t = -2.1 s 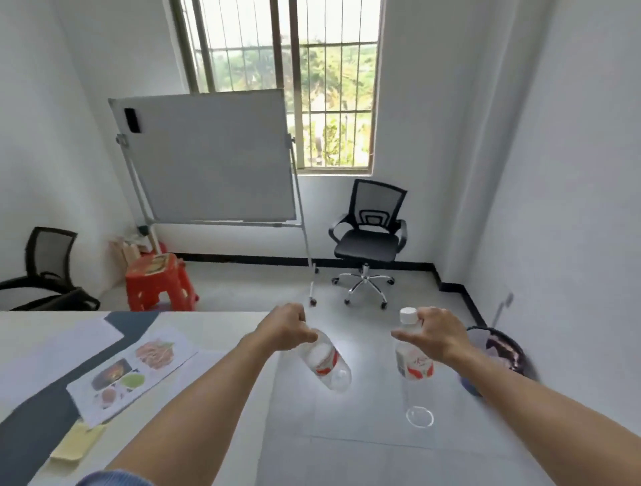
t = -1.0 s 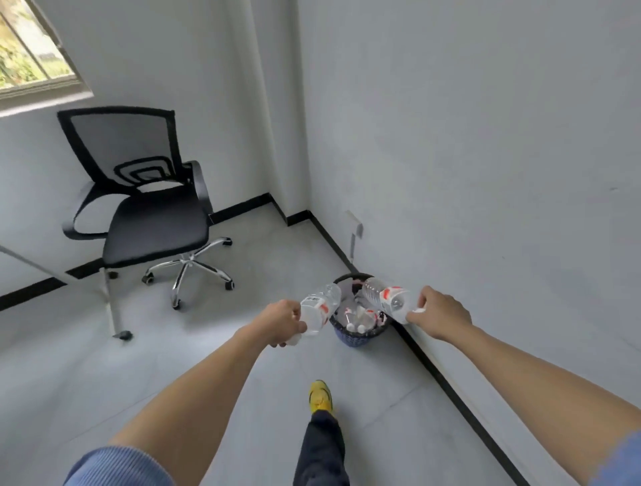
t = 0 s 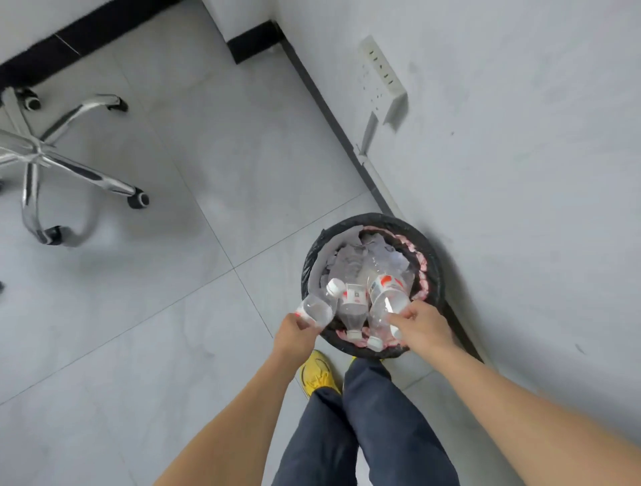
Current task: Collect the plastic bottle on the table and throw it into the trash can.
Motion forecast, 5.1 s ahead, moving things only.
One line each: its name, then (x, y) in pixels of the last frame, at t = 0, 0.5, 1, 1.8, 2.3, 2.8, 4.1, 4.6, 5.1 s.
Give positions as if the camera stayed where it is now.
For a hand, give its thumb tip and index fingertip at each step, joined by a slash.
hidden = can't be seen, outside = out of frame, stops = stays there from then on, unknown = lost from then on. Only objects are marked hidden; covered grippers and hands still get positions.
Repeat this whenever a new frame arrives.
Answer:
clear plastic bottle with red and white label: (319, 307) (311, 292) (333, 271) hidden hidden hidden hidden hidden hidden
clear plastic bottle with red and white label: (386, 291) (370, 280) (373, 280) hidden hidden hidden hidden hidden hidden
left hand: (316, 326)/(306, 329) (315, 308)/(292, 296) (329, 280)/(315, 282) outside unknown
right hand: (386, 317)/(400, 325) (368, 306)/(384, 318) (382, 313)/(389, 323) outside unknown

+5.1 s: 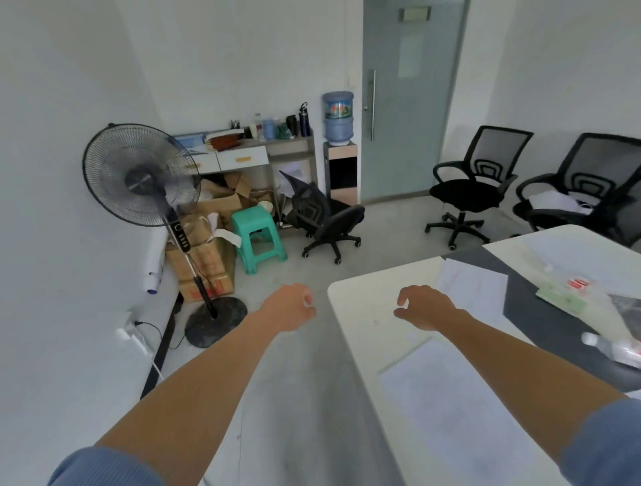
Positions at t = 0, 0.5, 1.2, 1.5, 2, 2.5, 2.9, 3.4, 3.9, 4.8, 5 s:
clear plastic bottle with red-bordered label: (576, 284) (576, 284) (576, 284) (576, 284) (576, 284) (576, 284) (586, 290) (605, 299) (439, 269) (254, 290) (213, 338)
clear plastic bottle with red and white label: (621, 350) (621, 350) (621, 350) (621, 350) (621, 350) (621, 350) (635, 355) (581, 361) (368, 285) (209, 284) (165, 335)
left hand: (314, 309)/(308, 304) (288, 221)/(286, 220) (346, 174)/(347, 176) (385, 171)/(386, 172) (456, 194)/(460, 197) (532, 235)/(546, 238) (557, 275)/(574, 276) (573, 279)/(601, 284) (434, 253)/(454, 262) (278, 276)/(280, 295) (242, 317)/(243, 339)
right hand: (396, 310)/(398, 304) (348, 242)/(353, 242) (384, 202)/(391, 205) (416, 203)/(421, 209) (467, 236)/(468, 241) (537, 278)/(552, 291) (599, 320)/(626, 345) (549, 325)/(568, 349) (365, 261)/(351, 273) (211, 261)/(194, 272) (167, 306)/(143, 322)

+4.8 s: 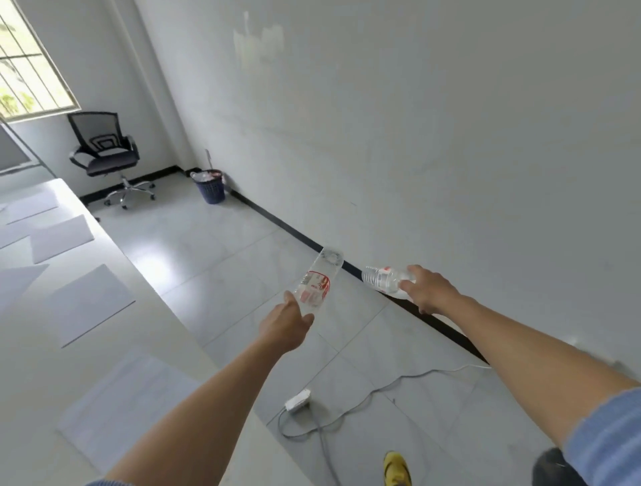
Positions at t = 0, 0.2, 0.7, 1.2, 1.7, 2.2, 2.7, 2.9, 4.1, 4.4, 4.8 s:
clear plastic bottle with red-bordered label: (317, 283) (315, 250) (296, 211) (247, 169) (211, 135) (183, 131) (184, 130) (184, 135) (203, 177) stops
clear plastic bottle with red and white label: (387, 281) (369, 245) (339, 189) (282, 153) (241, 126) (207, 122) (200, 122) (199, 128) (207, 169) (199, 152) (189, 132)
left hand: (310, 312)/(287, 294) (310, 268)/(294, 260) (298, 212)/(288, 213) (245, 161)/(239, 165) (211, 129)/(206, 132) (179, 125)/(174, 126) (176, 121)/(173, 123) (178, 126)/(176, 128) (193, 166)/(195, 167) (187, 151)/(188, 152) (167, 127)/(168, 129)
right hand: (401, 280)/(408, 270) (381, 243)/(385, 233) (348, 187)/(348, 182) (290, 150)/(290, 148) (247, 125)/(247, 124) (212, 122)/(213, 122) (205, 120)/(206, 123) (203, 125)/(205, 129) (204, 168)/(209, 171) (198, 154)/(200, 156) (180, 129)/(181, 132)

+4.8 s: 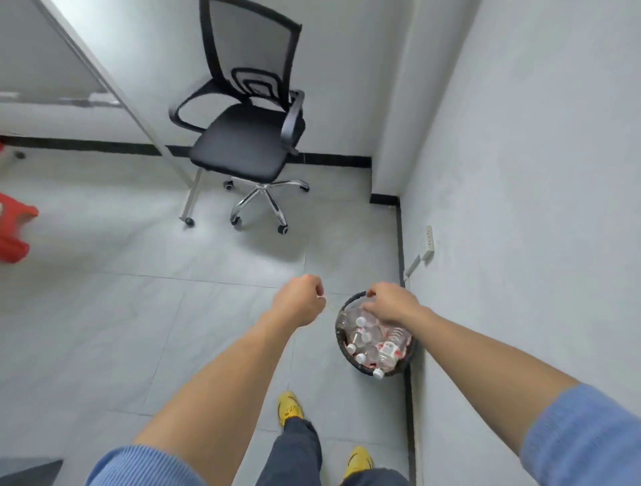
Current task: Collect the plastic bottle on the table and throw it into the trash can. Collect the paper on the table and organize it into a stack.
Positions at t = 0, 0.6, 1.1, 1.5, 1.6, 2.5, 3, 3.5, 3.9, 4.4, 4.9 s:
left hand: (320, 297)/(320, 295) outside outside outside outside outside outside outside outside outside outside
right hand: (368, 304)/(370, 303) outside outside outside outside outside outside outside outside outside outside

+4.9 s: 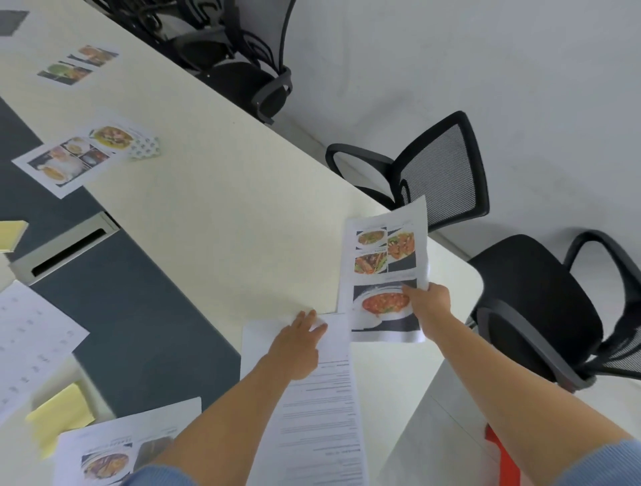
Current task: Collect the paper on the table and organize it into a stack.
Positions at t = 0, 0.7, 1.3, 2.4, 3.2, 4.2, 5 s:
food photo printout with large red dish: (386, 276) (313, 393) (301, 430) outside outside outside outside
white printed text document: (306, 406) (256, 417) (245, 470) outside hidden hidden hidden
food photo printout with green dish: (120, 449) (120, 449) (120, 449) outside outside hidden hidden
left hand: (313, 344)/(323, 317) (233, 404)/(228, 420) (242, 427)/(234, 444) outside outside outside outside
right hand: (405, 289)/(408, 288) (339, 407)/(344, 401) (329, 419)/(344, 415) outside outside outside outside

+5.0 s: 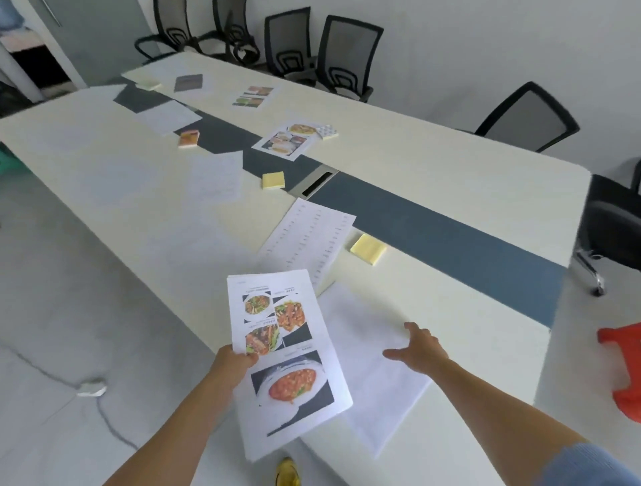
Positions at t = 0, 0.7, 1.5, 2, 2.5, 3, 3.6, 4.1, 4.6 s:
food photo printout with large red dish: (283, 359) (272, 337) hidden hidden hidden hidden hidden hidden hidden
blank white paper: (371, 366) (403, 295) (306, 338) (249, 291) (214, 280) (194, 292) hidden hidden hidden
white paper with three columns of words: (306, 240) (306, 240) (306, 240) (312, 241) (296, 244) (203, 220) (170, 255) (141, 251) (145, 238)
white sheets with black print along the edge: (195, 261) (195, 261) (195, 261) (195, 261) (195, 261) (195, 261) (195, 261) (202, 273) (171, 289)
left hand: (255, 360)/(255, 355) (251, 330)/(255, 325) (270, 310)/(272, 309) (211, 255)/(219, 255) (170, 237)/(178, 240) (161, 237)/(166, 239) (137, 237)/(148, 235) (113, 228)/(125, 227) (123, 217)/(134, 219)
right hand: (385, 352)/(407, 326) (420, 319)/(417, 322) (316, 335)/(327, 340) (313, 256)/(339, 258) (291, 266)/(301, 270) (200, 228)/(217, 236) (195, 254)/(201, 267) (181, 248)/(219, 228) (171, 247)/(184, 249)

